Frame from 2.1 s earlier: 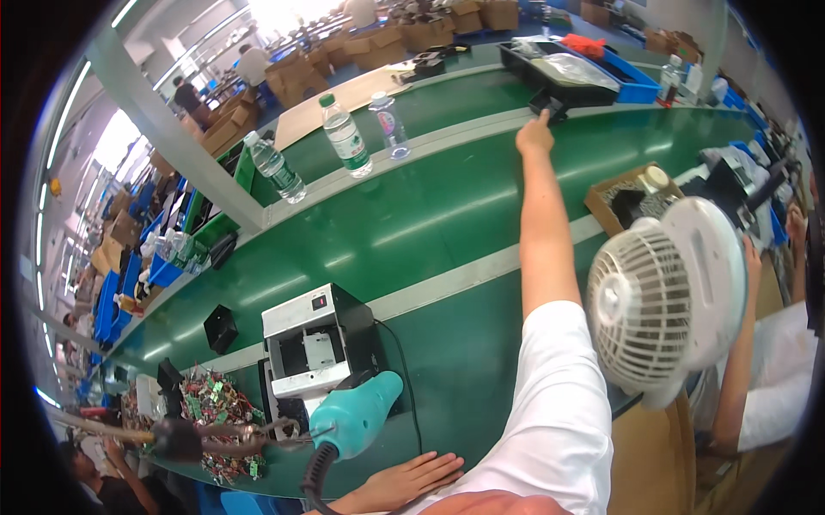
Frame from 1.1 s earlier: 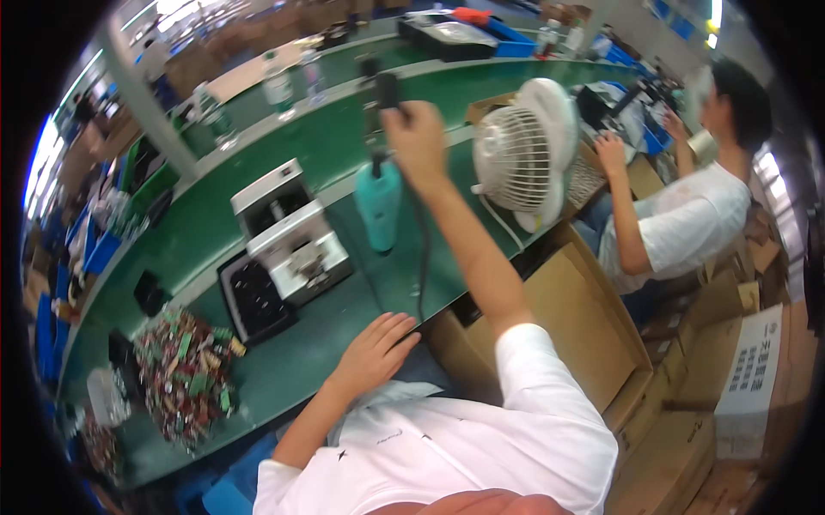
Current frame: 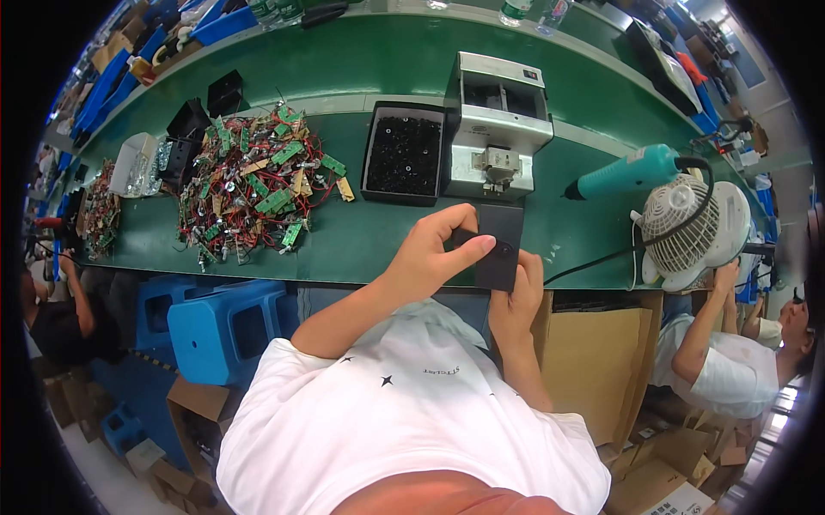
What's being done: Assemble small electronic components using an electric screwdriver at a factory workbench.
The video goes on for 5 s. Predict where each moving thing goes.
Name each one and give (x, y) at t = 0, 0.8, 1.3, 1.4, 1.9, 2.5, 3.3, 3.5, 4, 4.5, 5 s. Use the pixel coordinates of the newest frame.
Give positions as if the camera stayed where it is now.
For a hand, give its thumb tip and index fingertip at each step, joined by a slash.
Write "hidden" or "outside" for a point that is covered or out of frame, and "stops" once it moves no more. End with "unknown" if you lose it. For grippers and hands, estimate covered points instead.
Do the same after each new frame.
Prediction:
teal electric screwdriver: (625, 174) (603, 147) (578, 132) (582, 135) (580, 135) (596, 178) (587, 225) (657, 228) (623, 140) (602, 136) (613, 137)
black plastic housing with clip: (496, 247) (471, 234) (472, 242) (472, 240) (474, 242) (475, 241) (479, 245) (478, 228) (388, 93) (324, 70) (324, 70)
left hand: (479, 242)/(462, 248) (461, 239)/(446, 241) (465, 245)/(449, 244) (465, 245)/(449, 244) (467, 246)/(450, 247) (467, 246)/(451, 243) (492, 265)/(476, 211) (487, 251)/(469, 200) (364, 83)/(361, 72) (386, 11)/(374, 2) (557, 97)/(578, 72)
right hand: (493, 274)/(496, 268) (592, 173)/(570, 103) (567, 158)/(547, 96) (575, 162)/(549, 97) (577, 159)/(552, 100) (608, 221)/(558, 129) (576, 266)/(550, 172) (638, 242)/(633, 150) (604, 139)/(616, 128) (573, 139)/(591, 131) (585, 132)/(600, 127)

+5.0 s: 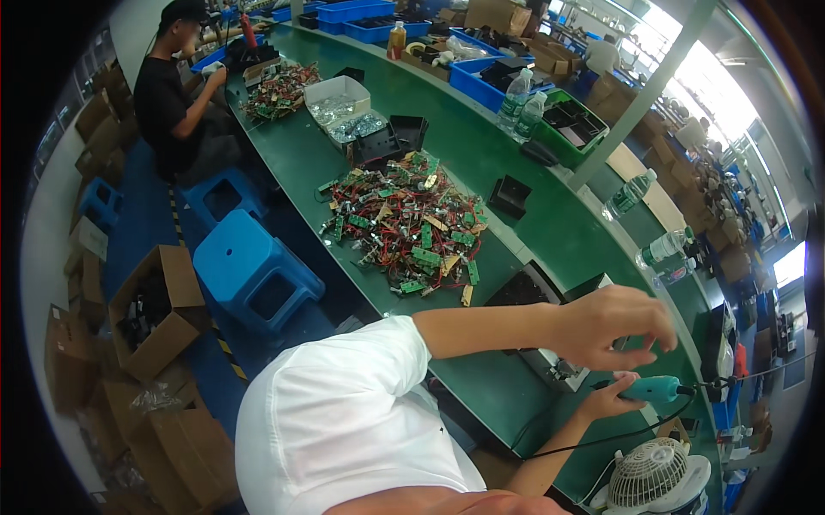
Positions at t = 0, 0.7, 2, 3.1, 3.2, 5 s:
teal electric screwdriver: (647, 389) (649, 397) (659, 402) (646, 393) stops
left hand: (646, 351)/(664, 345) (618, 376)/(615, 371) (600, 390)/(607, 385) (544, 261)/(535, 289) (541, 251)/(524, 279) unknown

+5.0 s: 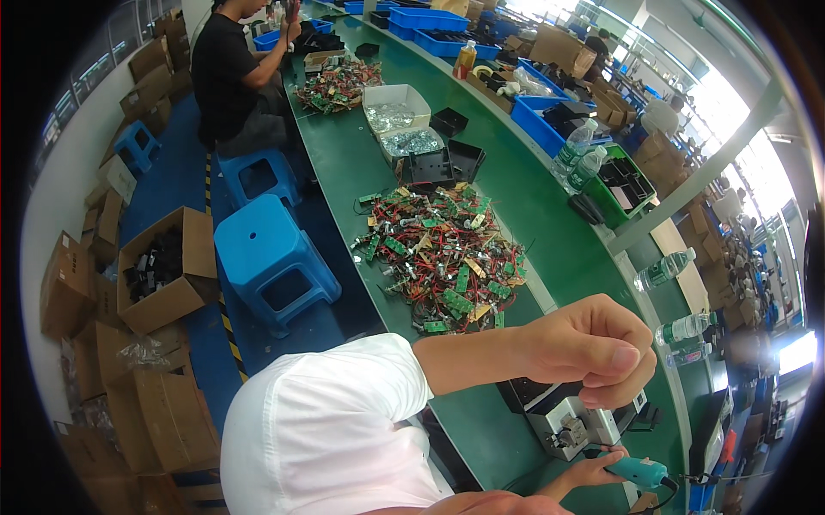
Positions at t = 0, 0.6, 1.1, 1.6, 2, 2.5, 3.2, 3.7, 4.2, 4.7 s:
teal electric screwdriver: (635, 471) (636, 471) (635, 471) (636, 472) (637, 472) (634, 471) (627, 470) (627, 463) (608, 474) (587, 484)
black plastic housing with clip: (646, 415) (646, 415) (646, 415) (646, 415) (646, 415) (646, 415) (646, 415) (613, 284) (573, 411) (563, 422)

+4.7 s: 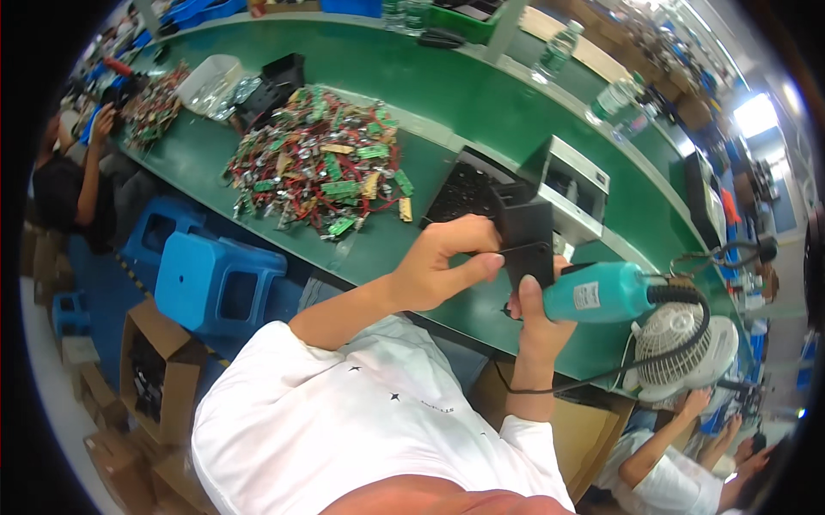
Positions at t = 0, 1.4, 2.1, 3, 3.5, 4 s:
teal electric screwdriver: (593, 294) (639, 248) (613, 210) (608, 255) (601, 276) (673, 269)
black plastic housing with clip: (525, 238) (482, 290) (480, 291) (487, 292) (477, 292) (467, 277)
left hand: (494, 265)/(491, 268) (470, 288)/(462, 287) (471, 289)/(461, 288) (474, 289)/(458, 290) (481, 313)/(478, 278) (453, 286)/(465, 253)
right hand: (526, 279)/(542, 260) (646, 287)/(624, 208) (637, 254)/(598, 194) (632, 309)/(584, 223) (603, 316)/(546, 247) (660, 270)/(669, 252)

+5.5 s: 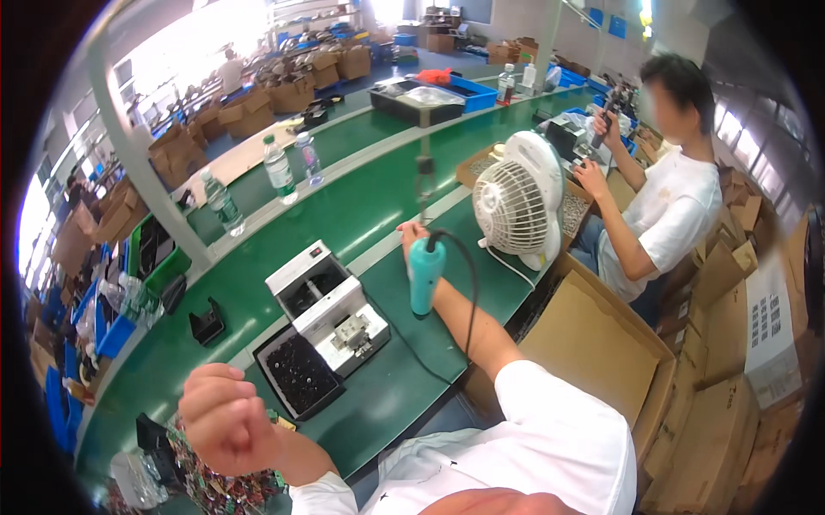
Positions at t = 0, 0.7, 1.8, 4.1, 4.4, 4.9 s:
left hand: (250, 401)/(237, 404) (314, 444)/(308, 440) (319, 461)/(316, 468) unknown
right hand: (411, 218)/(404, 221) (404, 229)/(397, 233) (411, 228)/(404, 233) (411, 226)/(404, 231) (409, 227)/(402, 233) (389, 237)/(384, 240)

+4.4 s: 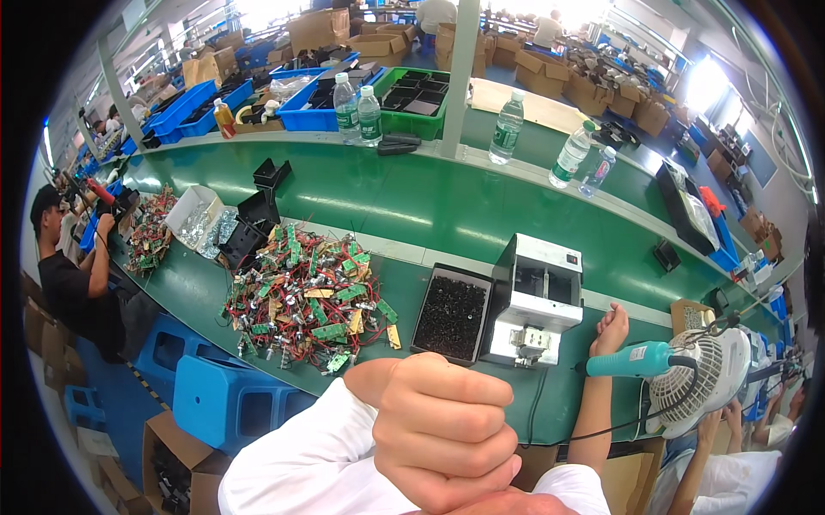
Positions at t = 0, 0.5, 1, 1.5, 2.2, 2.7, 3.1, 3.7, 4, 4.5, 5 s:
black plastic housing with clip: (665, 255) (665, 255) (665, 255) (657, 254) (722, 351) (679, 477) (630, 499) (642, 477) (656, 490) (553, 482) (516, 429)
right hand: (622, 308)/(613, 305) (605, 299)/(599, 297) (588, 298)/(589, 293) (616, 246)/(618, 245) (656, 347)/(661, 332) (592, 504)/(600, 477) (553, 510)/(583, 494) (554, 480)/(616, 470) (554, 477)/(596, 466) (618, 390)/(652, 370) (626, 385)/(625, 328)

